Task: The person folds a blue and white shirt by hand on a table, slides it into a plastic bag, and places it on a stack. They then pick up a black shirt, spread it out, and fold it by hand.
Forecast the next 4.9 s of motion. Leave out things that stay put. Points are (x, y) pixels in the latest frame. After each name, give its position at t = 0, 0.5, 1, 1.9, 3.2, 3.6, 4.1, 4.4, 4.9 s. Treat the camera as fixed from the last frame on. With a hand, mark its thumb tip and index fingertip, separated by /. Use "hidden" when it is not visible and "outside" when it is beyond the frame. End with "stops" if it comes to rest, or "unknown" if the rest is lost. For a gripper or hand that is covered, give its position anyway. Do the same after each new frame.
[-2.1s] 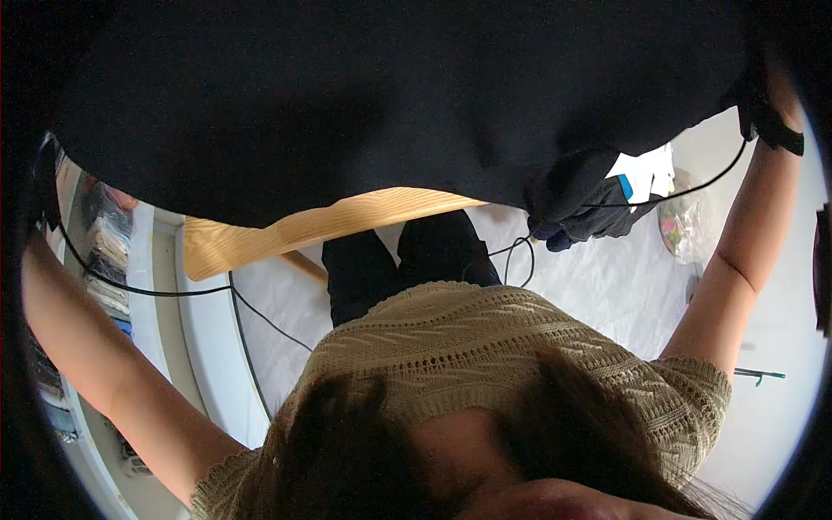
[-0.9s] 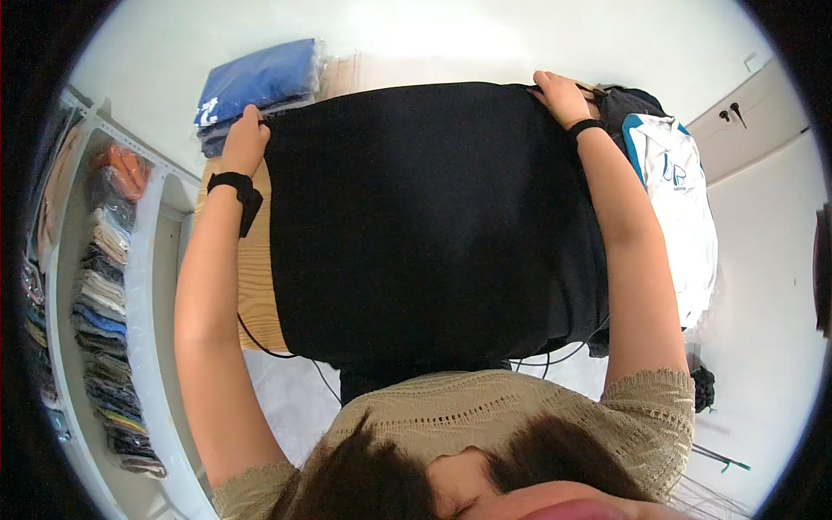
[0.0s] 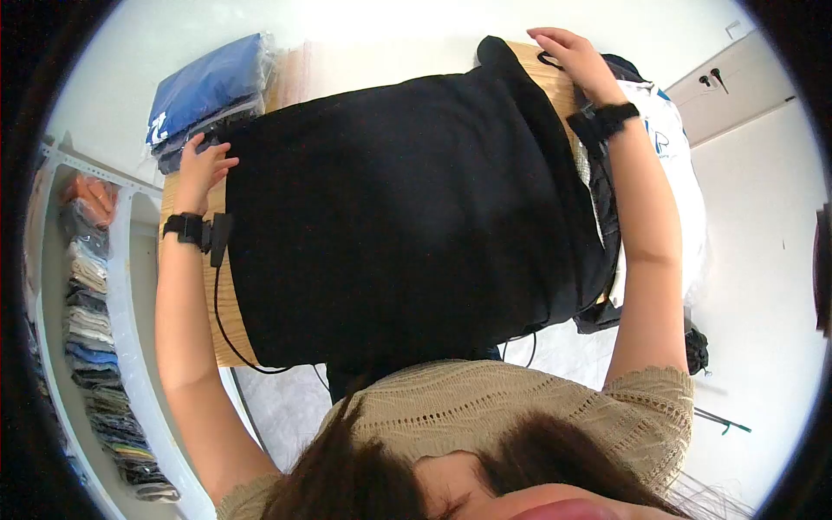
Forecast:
black T-shirt: (413, 218) (413, 218) (422, 228) (424, 243) (411, 234) (417, 233) (422, 237) (423, 247) (409, 246)
left hand: (219, 144)/(210, 135) (281, 341)/(268, 304) (267, 333)/(256, 301) (255, 334)/(247, 305) (216, 320)/(211, 327) (206, 314)/(201, 320) (204, 317)/(200, 324) (195, 357)/(193, 355) (262, 368)/(245, 347)
right hand: (541, 39)/(534, 31) (609, 254)/(612, 248) (616, 263)/(621, 261) (578, 303)/(584, 296) (581, 287)/(583, 280) (593, 288)/(597, 279) (612, 272)/(619, 281) (575, 311)/(577, 307) (555, 319)/(551, 308)

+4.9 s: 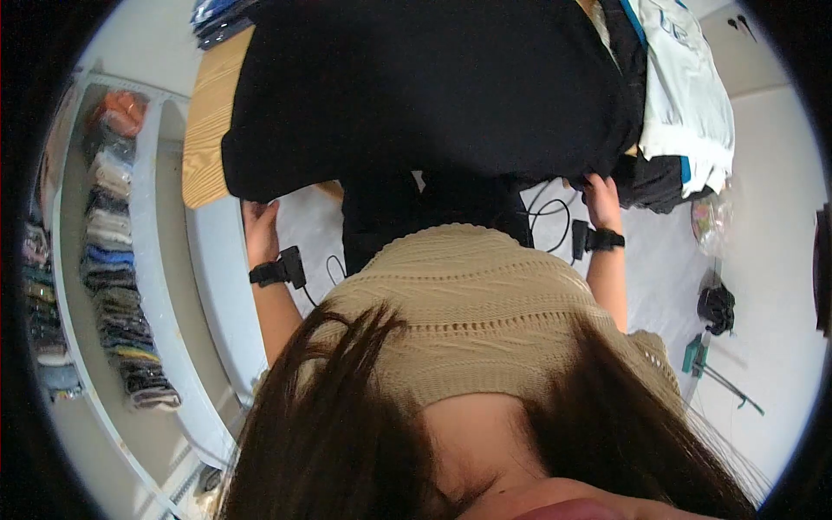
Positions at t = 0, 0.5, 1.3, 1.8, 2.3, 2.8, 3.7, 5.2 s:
black T-shirt: (435, 81) (426, 113) (422, 83) (428, 82) (440, 74) (439, 76) (420, 86) (418, 102)
left hand: (273, 203)/(260, 187) (261, 233)/(261, 217) (213, 147)/(218, 152) (259, 37)/(257, 42) (257, 35)/(250, 45) (253, 29)/(247, 30) (240, 59)/(235, 45) (314, 204)/(302, 185)
right hand: (587, 174)/(583, 166) (578, 192)/(580, 179) (626, 166)/(619, 162) (616, 162)/(610, 159) (615, 165)/(608, 163) (614, 167)/(608, 165) (613, 169)/(608, 169) (613, 180)/(607, 179)

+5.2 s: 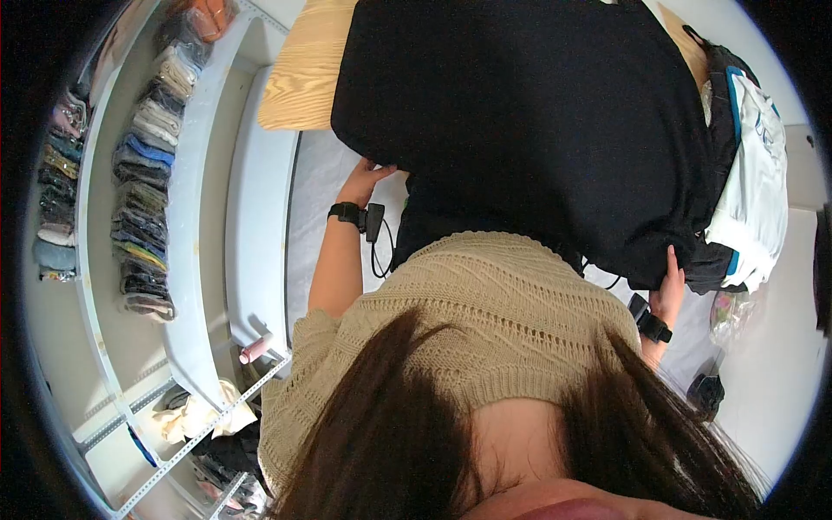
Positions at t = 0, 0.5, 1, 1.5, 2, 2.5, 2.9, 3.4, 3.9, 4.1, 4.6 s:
black T-shirt: (526, 110) (528, 115) (539, 71) (566, 75) (637, 96) (632, 92) (619, 90) (611, 94) (617, 94) stops
left hand: (392, 169)/(383, 146) (363, 180)/(372, 170) (324, 68)/(340, 59) (353, 64)/(369, 58) (643, 134)/(654, 106) (534, 54)/(535, 36) (401, 69)/(408, 40) (419, 29)/(419, 1) (642, 170)/(652, 147) (654, 146)/(646, 122) (659, 74)/(684, 68)
right hand: (673, 250)/(666, 247) (681, 266)/(682, 250) (722, 157)/(707, 148) (680, 153)/(688, 148) (691, 189)/(696, 175) (721, 217)/(718, 210) (702, 217)/(705, 218) (702, 230)/(706, 225) (697, 221)/(705, 219) stops

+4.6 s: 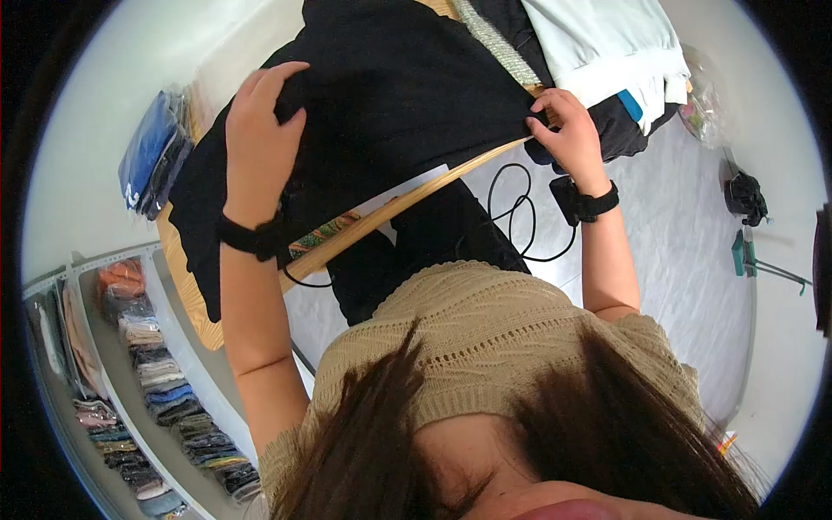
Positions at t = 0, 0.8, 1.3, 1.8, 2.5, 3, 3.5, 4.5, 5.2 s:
left hand: (299, 107)/(302, 70) (347, 219)/(354, 178) (298, 161)/(312, 142) (318, 210)/(332, 196) (309, 137)/(320, 139) (307, 125)/(324, 121) (327, 145)/(331, 120) (181, 310)/(190, 261) (161, 500)/(160, 506)

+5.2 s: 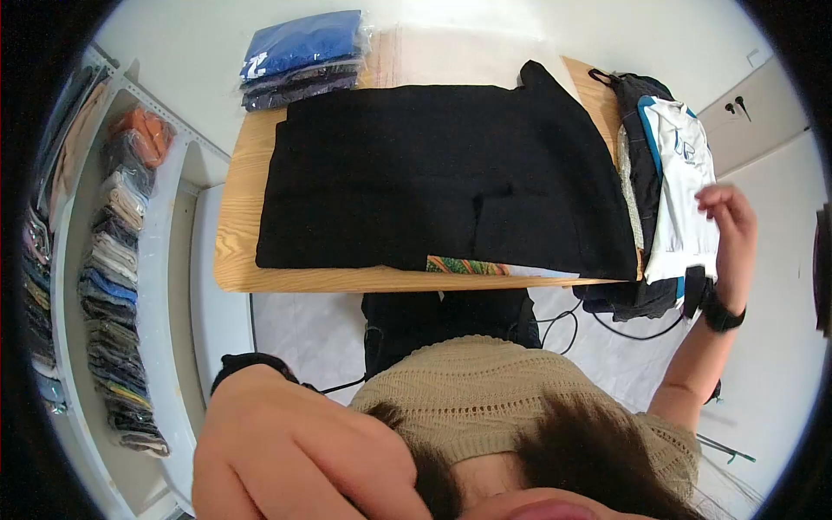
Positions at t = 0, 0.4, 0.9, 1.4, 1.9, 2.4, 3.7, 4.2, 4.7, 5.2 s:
black T-shirt: (445, 179) (445, 179) (431, 203) (428, 202) (437, 197) (438, 208) (470, 205) (474, 205) (486, 204) (498, 203)
left hand: outside (293, 103)/(305, 103) (297, 109)/(301, 99) (289, 89)/(288, 88) (265, 118)/(266, 115) (291, 209)/(304, 171) (348, 209)/(361, 174) (521, 207)/(544, 175) (574, 224)/(594, 208) (568, 253)/(592, 248)
right hand: (710, 203)/(702, 201) (575, 72)/(573, 76) (535, 76)/(545, 70) (564, 67)/(559, 66) (626, 94)/(617, 86) (605, 192)/(603, 184) (623, 247)/(628, 240) (615, 163)/(610, 145) (609, 167)/(610, 160) (612, 166)/(608, 159)

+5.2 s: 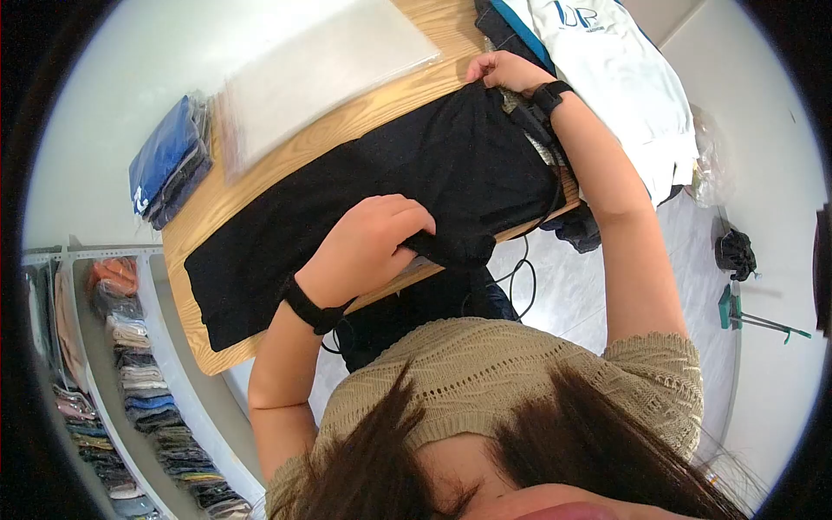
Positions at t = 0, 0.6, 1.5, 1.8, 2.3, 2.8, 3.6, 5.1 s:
black T-shirt: (374, 195) (375, 199) (367, 206) (361, 205) (348, 211) (348, 211) (311, 221) (311, 214)
left hand: (401, 250)/(426, 231) (333, 192)/(338, 190) (338, 208)/(308, 166) (325, 231)/(318, 195) (320, 293)/(299, 254) (267, 321)/(239, 303) (266, 331)/(236, 315) (198, 328)/(200, 332)
right hand: (483, 85)/(473, 80) (482, 84)/(472, 84) (466, 89)/(475, 84) (466, 88)/(476, 86) (551, 111)/(544, 101) (479, 199)/(485, 173) (392, 92)/(389, 85) unknown

